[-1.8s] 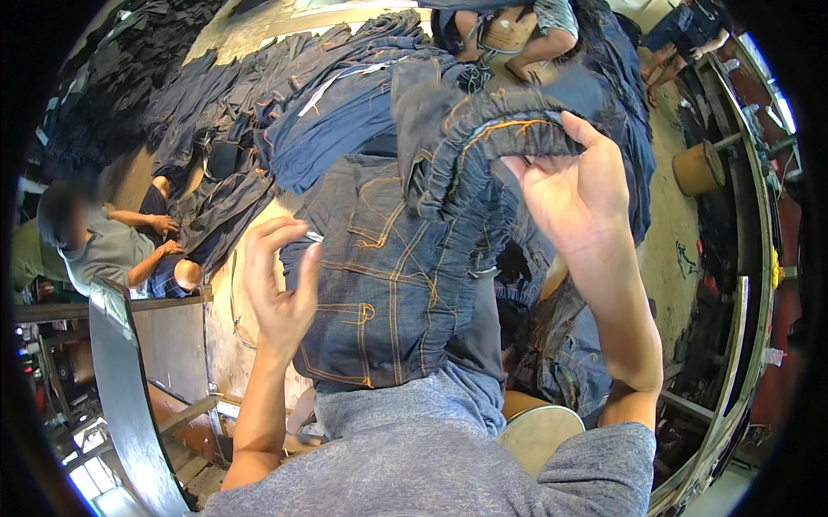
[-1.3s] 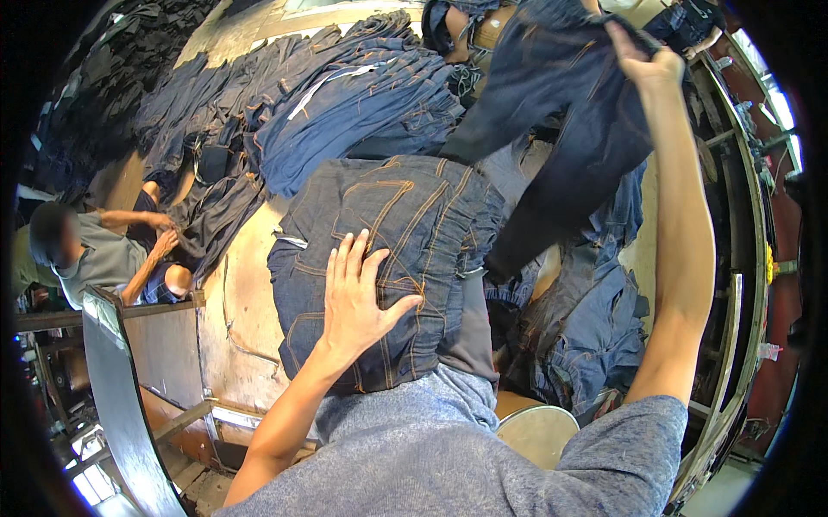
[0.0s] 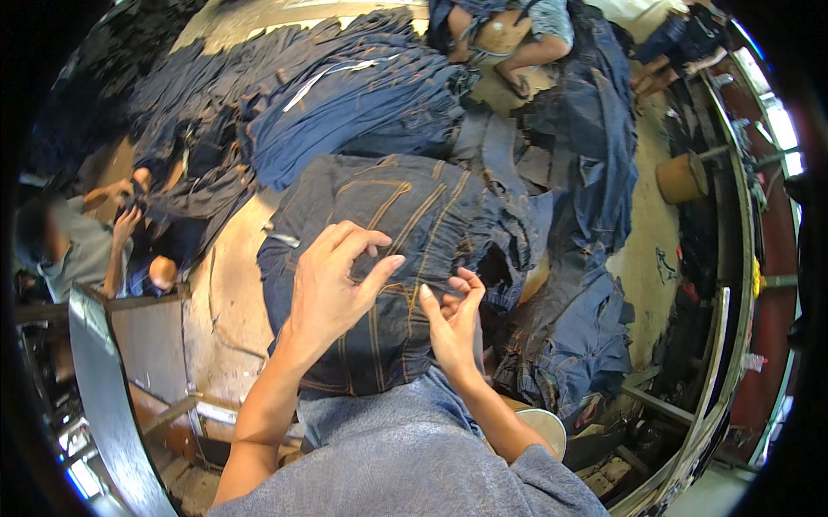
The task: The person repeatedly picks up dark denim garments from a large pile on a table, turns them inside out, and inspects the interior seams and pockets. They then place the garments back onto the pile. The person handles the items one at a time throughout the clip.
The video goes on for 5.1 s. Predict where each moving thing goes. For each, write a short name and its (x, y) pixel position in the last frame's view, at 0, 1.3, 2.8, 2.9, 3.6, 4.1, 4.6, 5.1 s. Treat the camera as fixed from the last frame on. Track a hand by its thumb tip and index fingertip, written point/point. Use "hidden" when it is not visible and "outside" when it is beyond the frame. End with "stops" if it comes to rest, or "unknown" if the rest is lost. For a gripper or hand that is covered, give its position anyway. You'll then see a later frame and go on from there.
dark denim jeans: (388, 246) outside (397, 220) (406, 221) (646, 198) (571, 331) stops

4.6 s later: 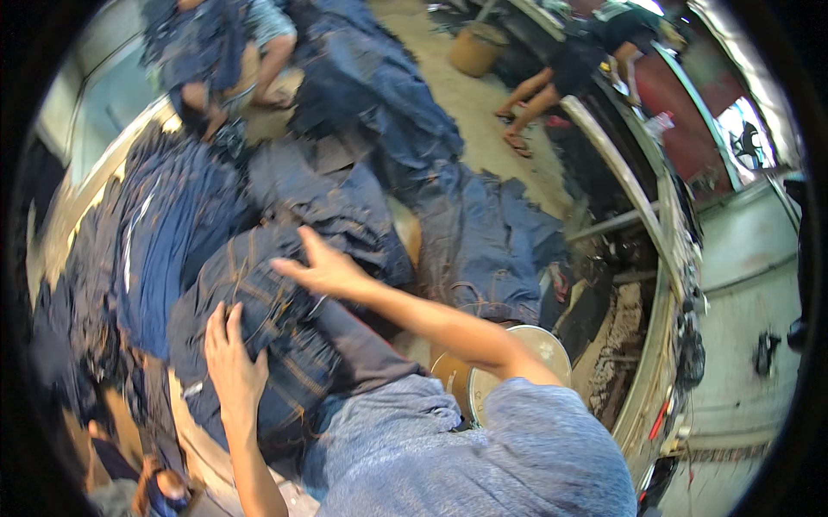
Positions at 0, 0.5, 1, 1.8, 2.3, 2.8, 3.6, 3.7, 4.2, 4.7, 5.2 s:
dark denim jeans: (265, 323) (266, 328) (263, 328) (236, 343) (241, 329) (136, 232) (258, 342) (253, 340) (256, 346) (264, 326) (264, 319)
right hand: (276, 266)/(307, 229) (263, 278)/(297, 265) (263, 271)/(294, 262) (247, 356)/(231, 317) (243, 321)/(233, 281) (132, 71)/(134, 63) (330, 449)/(287, 443) (357, 456)/(300, 436) (346, 409)/(301, 377) (317, 385)/(303, 375) (320, 368)/(297, 360)

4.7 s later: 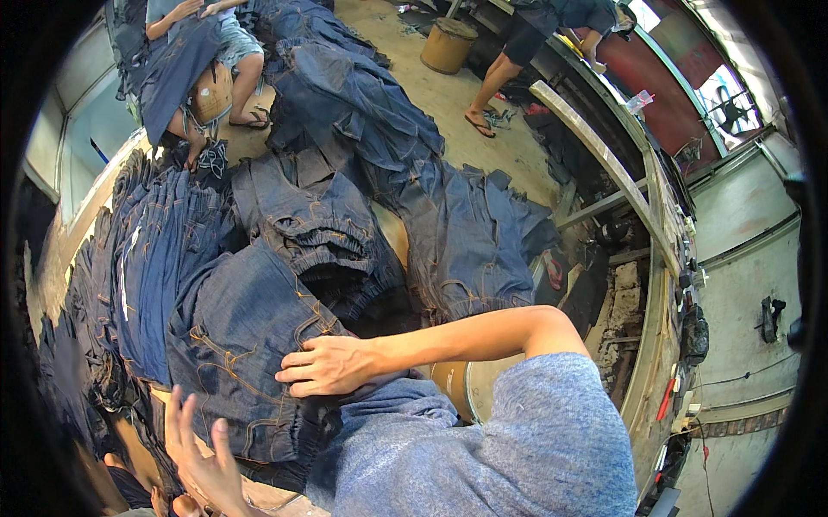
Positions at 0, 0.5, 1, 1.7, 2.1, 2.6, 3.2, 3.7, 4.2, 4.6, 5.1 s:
dark denim jeans: (252, 343) (251, 336) (232, 344) (237, 341) (240, 325) (215, 110) (300, 220) stops
dark denim jeans: (292, 425) (292, 425) (292, 425) (292, 425) (292, 425) (292, 425) (250, 361) (230, 392) (158, 434) (180, 408) (131, 405)
left hand: (214, 421)/(191, 398) (298, 428)/(272, 402) (224, 376)/(217, 368) (268, 399)/(217, 340) (267, 387)/(203, 339) (261, 403)/(198, 382) (299, 469)/(268, 440) (206, 433)/(208, 435) (258, 423)/(168, 365) (229, 415)/(189, 384) (106, 370)/(85, 337)
right hand: (309, 395)/(294, 387) (310, 379)/(286, 372) (266, 337)/(254, 332) (281, 319)/(232, 322) (238, 321)/(215, 317) outside (291, 319)/(275, 303) (224, 435)/(234, 425) (201, 333)/(195, 339) (275, 281)/(248, 292) (153, 255)/(164, 258)

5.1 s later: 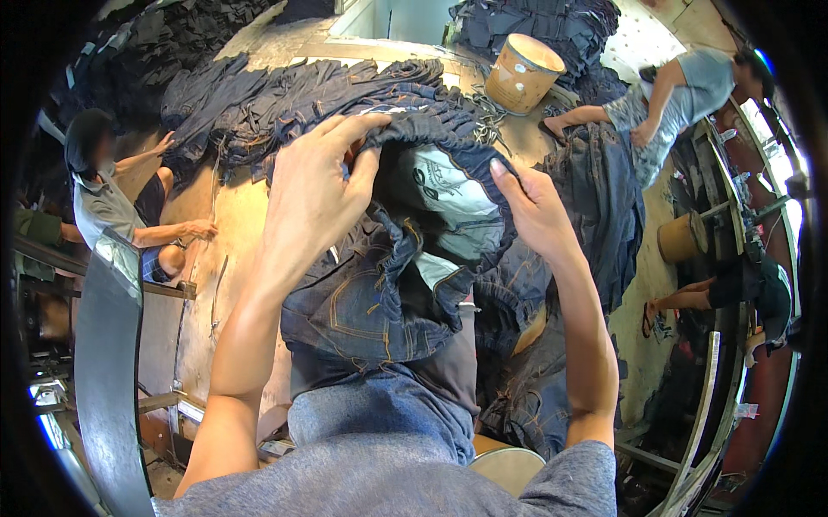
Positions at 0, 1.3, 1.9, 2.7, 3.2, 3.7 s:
dark denim jeans: (420, 213) (433, 258) (447, 252) (446, 245) (407, 253) (433, 226)
left hand: (367, 155)/(384, 118) (333, 300)/(349, 239) (457, 432)/(452, 408) (407, 309)/(369, 267) (358, 275)/(362, 247) (376, 250)/(366, 222)
right hand: (487, 163)/(478, 170) (493, 302)/(492, 244) (511, 225)/(490, 230) (489, 263)/(548, 217) (408, 248)/(423, 247) (465, 175)/(469, 175)

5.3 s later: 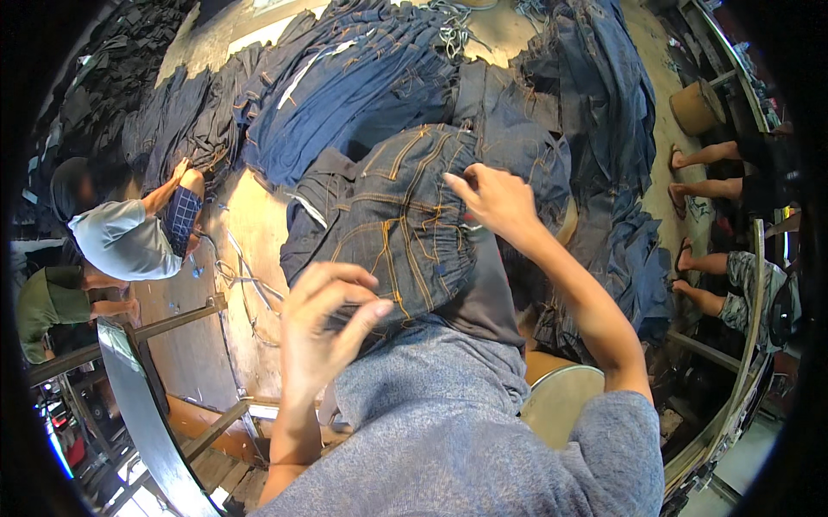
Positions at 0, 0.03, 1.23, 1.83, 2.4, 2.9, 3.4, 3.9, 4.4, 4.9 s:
dark denim jeans: (395, 226) (394, 223) (390, 209) (305, 173) (122, 202) (341, 254) (295, 254) (299, 244) (360, 106) (593, 17)
dark denim jeans: hidden hidden hidden hidden hidden (368, 299) (343, 305) stops
dark denim jeans: hidden hidden hidden hidden hidden (349, 353) (351, 333) stops
left hand: (382, 309)/(368, 302) (390, 311)/(376, 303) (368, 268)/(346, 243) (210, 167)/(275, 153) (128, 156)/(158, 108) (260, 357)/(264, 348) (334, 310)/(309, 280) (301, 248)/(292, 237) (321, 251)/(272, 220) (338, 275)/(317, 258)
right hand: (462, 189)/(479, 181) (450, 181)/(473, 177) (401, 195)/(402, 188) (280, 139)/(256, 63) (172, 144)/(125, 148) (364, 356)/(320, 346) (354, 267)/(347, 248) (352, 231)/(355, 227) outside (700, 7)/outside

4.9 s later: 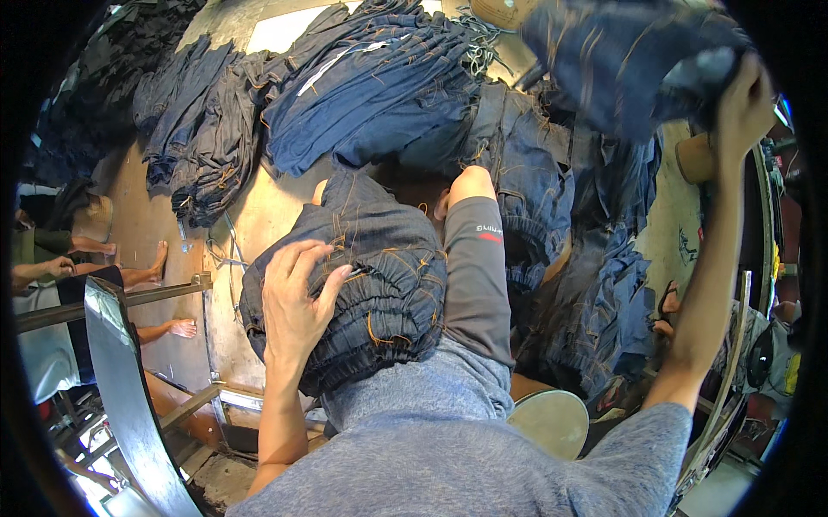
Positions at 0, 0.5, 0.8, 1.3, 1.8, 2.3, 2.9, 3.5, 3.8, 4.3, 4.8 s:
dark denim jeans: (627, 65) (492, 168) (492, 168) (492, 168) (492, 168) (492, 168) (492, 168) (492, 168) (492, 168) hidden hidden
dark denim jeans: (362, 252) (362, 252) (327, 259) (317, 261) (335, 236) (345, 239) (346, 237) (523, 93) (595, 48) (501, 153) (501, 153)
dark denim jeans: (369, 330) (369, 330) (369, 330) (369, 330) (369, 330) (369, 330) (369, 330) (369, 330) (369, 330) (369, 330) (331, 280)
left hand: (344, 272)/(325, 252) (345, 338)/(318, 280) (329, 328)/(306, 291) (381, 300)/(384, 255) (409, 299)/(434, 253) (419, 295)/(430, 254) (417, 294)/(418, 257) (468, 461)/(413, 451) (372, 502)/(354, 501) (206, 291)/(192, 300) (290, 284)/(269, 283)
right hand: (729, 72)/(727, 59) (504, 235)/(502, 221) (354, 267)/(351, 248) (361, 224)/(365, 226) (408, 182)/(395, 189) (421, 183)/(410, 194) (414, 184)/(402, 197) unknown

